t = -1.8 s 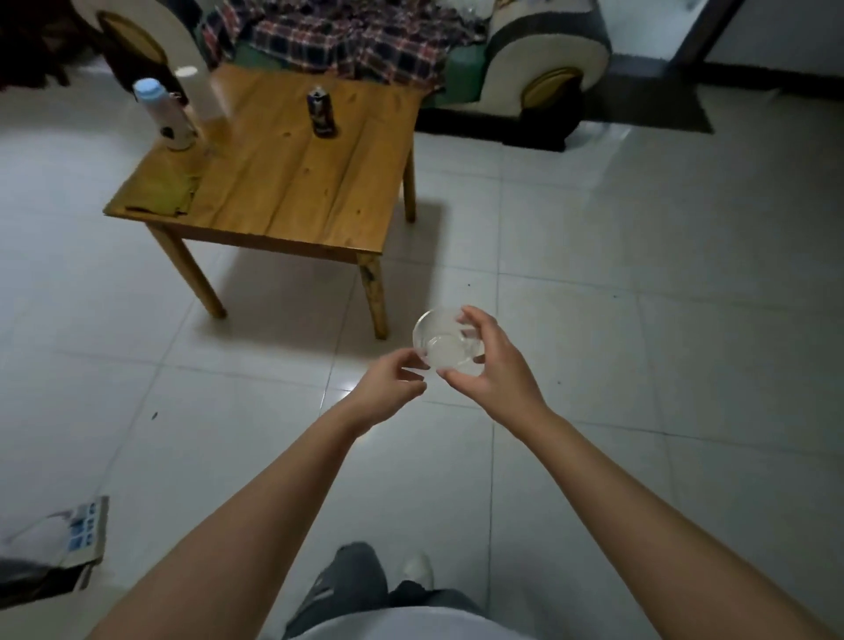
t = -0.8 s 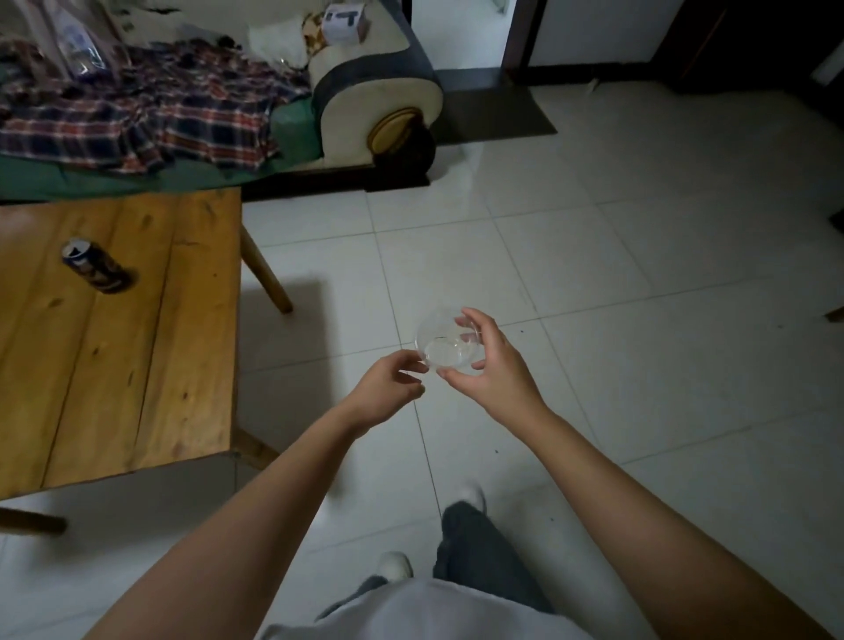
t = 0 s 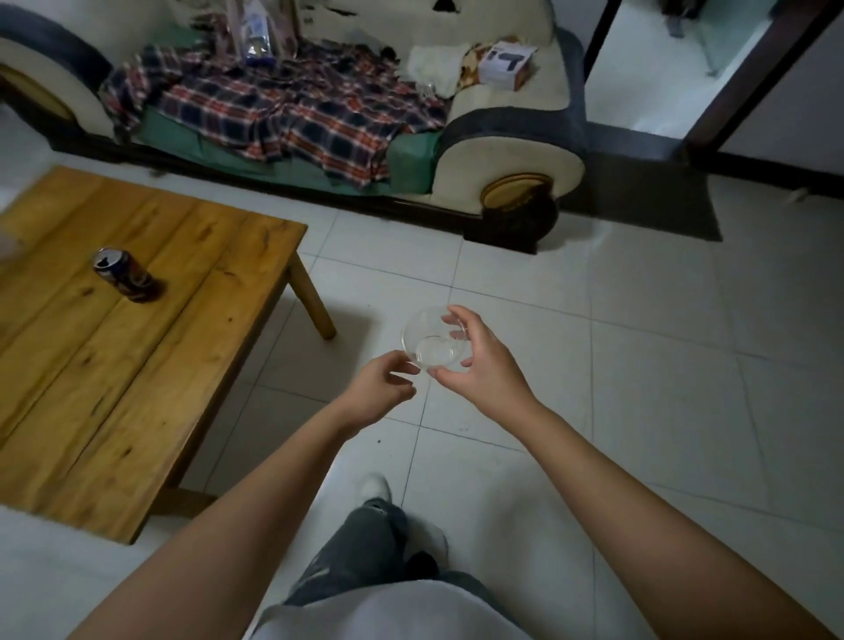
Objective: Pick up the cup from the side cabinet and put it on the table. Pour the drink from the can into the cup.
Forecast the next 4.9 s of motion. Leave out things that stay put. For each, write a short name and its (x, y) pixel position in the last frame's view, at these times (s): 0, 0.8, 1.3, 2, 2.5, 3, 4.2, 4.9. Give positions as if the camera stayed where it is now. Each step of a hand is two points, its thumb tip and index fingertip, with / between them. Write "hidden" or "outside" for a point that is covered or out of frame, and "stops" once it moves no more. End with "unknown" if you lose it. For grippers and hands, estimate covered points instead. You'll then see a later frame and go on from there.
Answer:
clear plastic cup: (435, 339) (233, 198) (95, 221) (78, 299) (104, 329) (104, 328) (110, 334) (14, 283)
blue drink can: (127, 274) (127, 274) (127, 274) (127, 274) (127, 274) (127, 274) (126, 272) (57, 209)
left hand: (412, 386)/(420, 359) (248, 251)/(246, 234) (138, 265)/(128, 258) (113, 330)/(100, 331) (129, 353)/(109, 348) (128, 348)/(104, 343) (133, 323)/(86, 343) (41, 271)/outside
right hand: (428, 367)/(449, 303) (239, 216)/(228, 170) (114, 233)/(72, 202) (93, 306)/(58, 288) (121, 332)/(87, 316) (122, 327)/(78, 305) (126, 289)/(114, 259) (59, 231)/(42, 197)

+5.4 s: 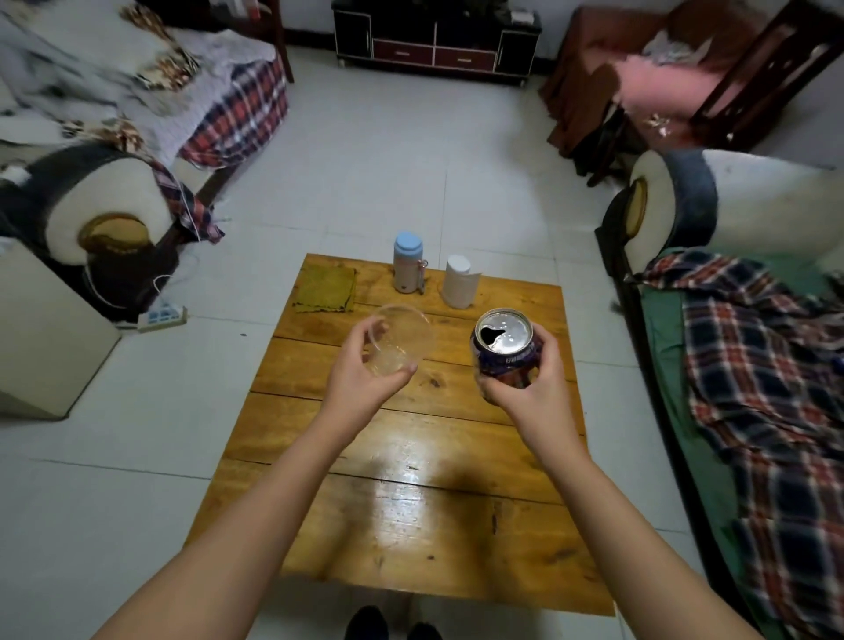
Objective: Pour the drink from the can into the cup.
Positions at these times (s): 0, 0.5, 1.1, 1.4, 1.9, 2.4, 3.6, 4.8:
clear plastic cup: (396, 340) (416, 365) (435, 333) (436, 327) (439, 323) stops
blue drink can: (505, 348) (517, 336) (524, 290) (522, 279) (524, 271) (525, 271) (523, 258) (524, 263)
left hand: (418, 365)/(388, 317) (440, 396)/(411, 332) (450, 366)/(425, 305) (454, 359)/(426, 295) (454, 352)/(430, 294) (455, 353)/(431, 299) (446, 343)/(425, 293) (451, 349)/(426, 292)
right hand: (472, 380)/(518, 320) (493, 371)/(528, 298) (510, 328)/(539, 243) (519, 316)/(537, 230) (529, 304)/(535, 222) (531, 301)/(528, 222) (528, 289)/(525, 210) (522, 293)/(516, 216)

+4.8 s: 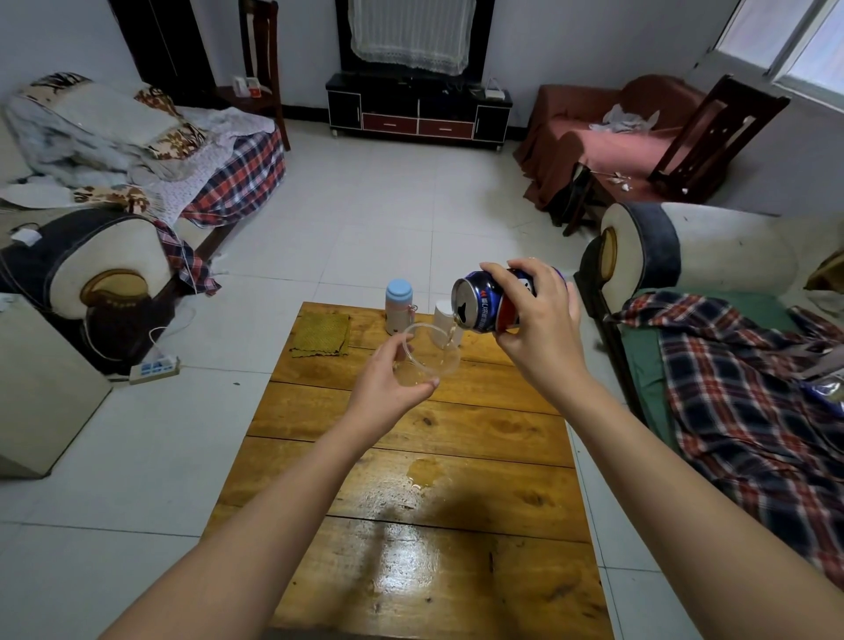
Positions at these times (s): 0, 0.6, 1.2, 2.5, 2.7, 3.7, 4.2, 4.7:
clear plastic cup: (427, 354) (429, 358) (430, 359) (427, 364) (420, 364) (390, 396) (388, 422) (382, 433)
blue drink can: (498, 301) (503, 302) (507, 299) (503, 315) (497, 323) (490, 386) (478, 413) (469, 429)
left hand: (440, 379)/(416, 329) (441, 383)/(415, 333) (443, 383)/(419, 335) (443, 386)/(417, 344) (437, 384)/(409, 343) (407, 410)/(382, 381) (403, 436)/(380, 410) (395, 447)/(375, 422)
right hand: (499, 327)/(489, 263) (503, 325)/(492, 264) (504, 323)/(493, 263) (505, 340)/(495, 277) (493, 352)/(501, 290) (470, 403)/(499, 359) (458, 427)/(489, 392) (451, 444)/(482, 412)

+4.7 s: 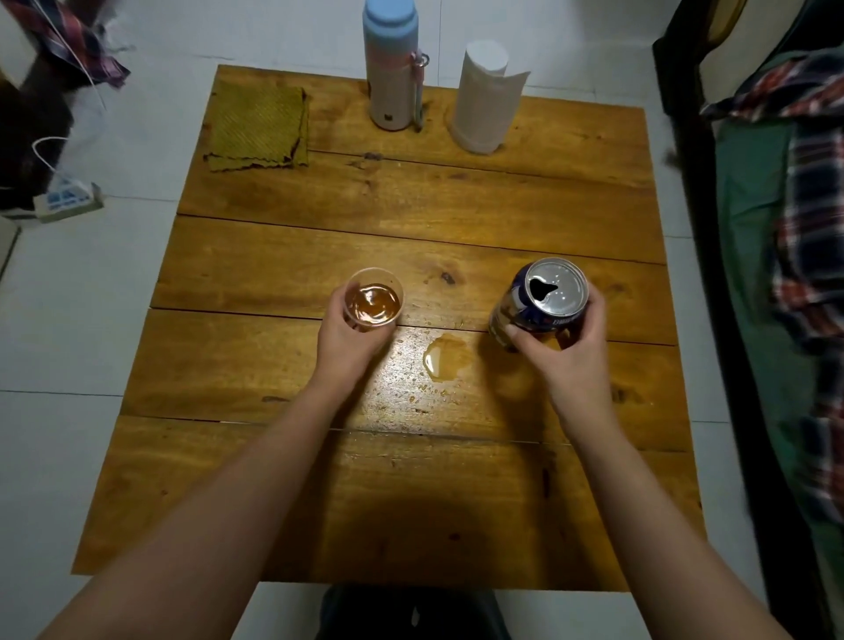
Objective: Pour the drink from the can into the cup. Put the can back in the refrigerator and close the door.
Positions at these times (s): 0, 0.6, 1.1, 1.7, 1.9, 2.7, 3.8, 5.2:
blue drink can: (538, 305) (545, 296) (622, 203) hidden hidden hidden hidden hidden
left hand: (397, 326)/(361, 284) (398, 335)/(355, 285) (362, 324)/(323, 279) (392, 475)/(376, 336) (228, 638)/(200, 463) unknown
right hand: (502, 332)/(566, 271) (511, 324)/(569, 261) (563, 259)/(664, 128) unknown

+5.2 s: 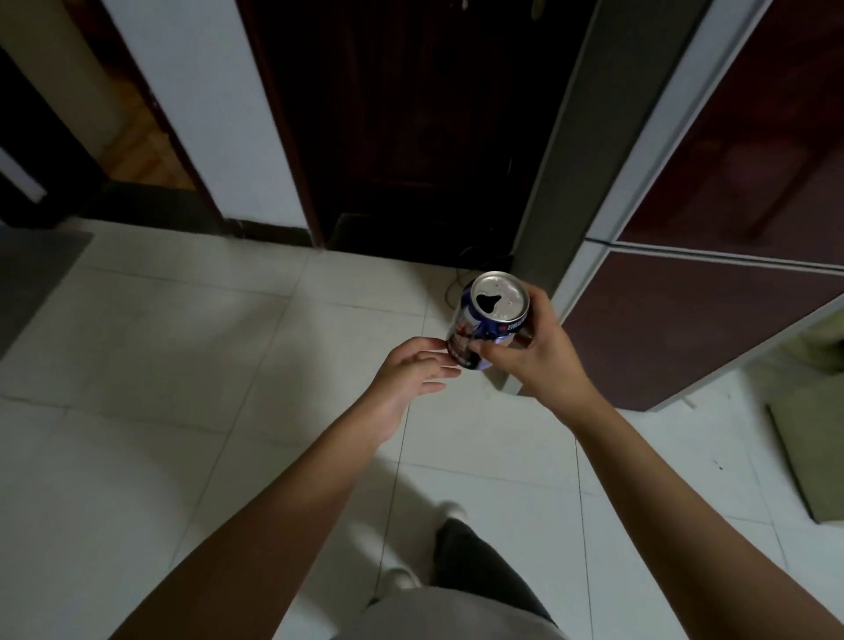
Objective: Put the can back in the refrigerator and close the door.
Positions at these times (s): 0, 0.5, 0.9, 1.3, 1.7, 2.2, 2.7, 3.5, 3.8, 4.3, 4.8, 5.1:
blue drink can: (487, 321) (501, 192) (518, 146) (527, 128) (541, 126) (587, 157) (665, 135) (713, 115) (709, 129) (697, 157) (717, 166) (766, 215)
dark red upper refrigerator door: (745, 145) (745, 145) (745, 145) (745, 145) (745, 145) (745, 145) (745, 145) outside outside outside outside outside
left hand: (445, 365)/(453, 349) (464, 239)/(475, 227) (483, 190)/(492, 181) (490, 169)/(500, 156) (503, 168)/(519, 160) (551, 183)/(563, 178) (612, 163)/(631, 163) (668, 121)/(669, 102) (668, 125)/(670, 103) (668, 127)/(673, 102) (686, 151)/(684, 122) (708, 183)/(697, 155)
right hand: (469, 348)/(497, 284) (488, 210)/(512, 169) (504, 161)/(530, 128) (510, 142)/(543, 112) (519, 133)/(560, 116) (564, 161)/(617, 146) (638, 141)/(703, 120) (684, 120)/(760, 96) (681, 136)/(753, 112) (673, 162)/(742, 143) (690, 169)/(764, 152) (733, 216)/(824, 200)

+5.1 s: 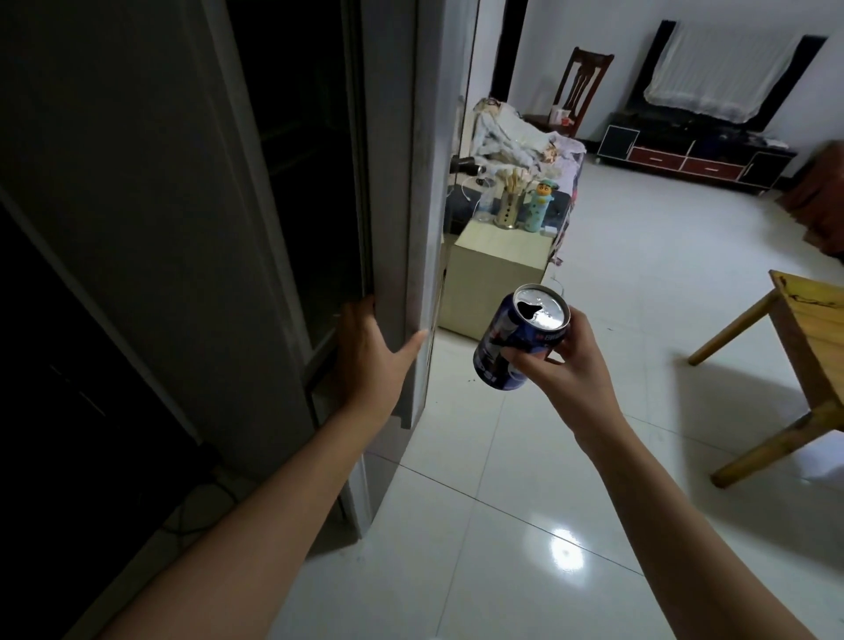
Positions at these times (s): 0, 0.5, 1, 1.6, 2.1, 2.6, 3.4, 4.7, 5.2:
blue drink can: (521, 337) (632, 363) (709, 372) (794, 361) (813, 350) (807, 330) (649, 291) (586, 258) (576, 270)
dark red upper refrigerator door: (413, 205) (508, 216) (569, 211) (595, 177) (586, 167) (584, 155) (588, 164) stops
left hand: (427, 329)/(375, 307) (529, 359)/(485, 299) (604, 349)/(581, 292) (668, 319)/(668, 266) (700, 291)/(694, 246) (706, 292)/(699, 288) (586, 298)/(607, 310) (552, 280)/(556, 264) (557, 282)/(556, 258)
right hand: (507, 354)/(534, 303) (621, 383)/(643, 329) (694, 391)/(722, 341) (773, 371)/(809, 334) (790, 363)/(833, 325) (786, 343)/(828, 303) (638, 305)/(659, 265) (575, 264)/(596, 239) (568, 278)/(589, 255)

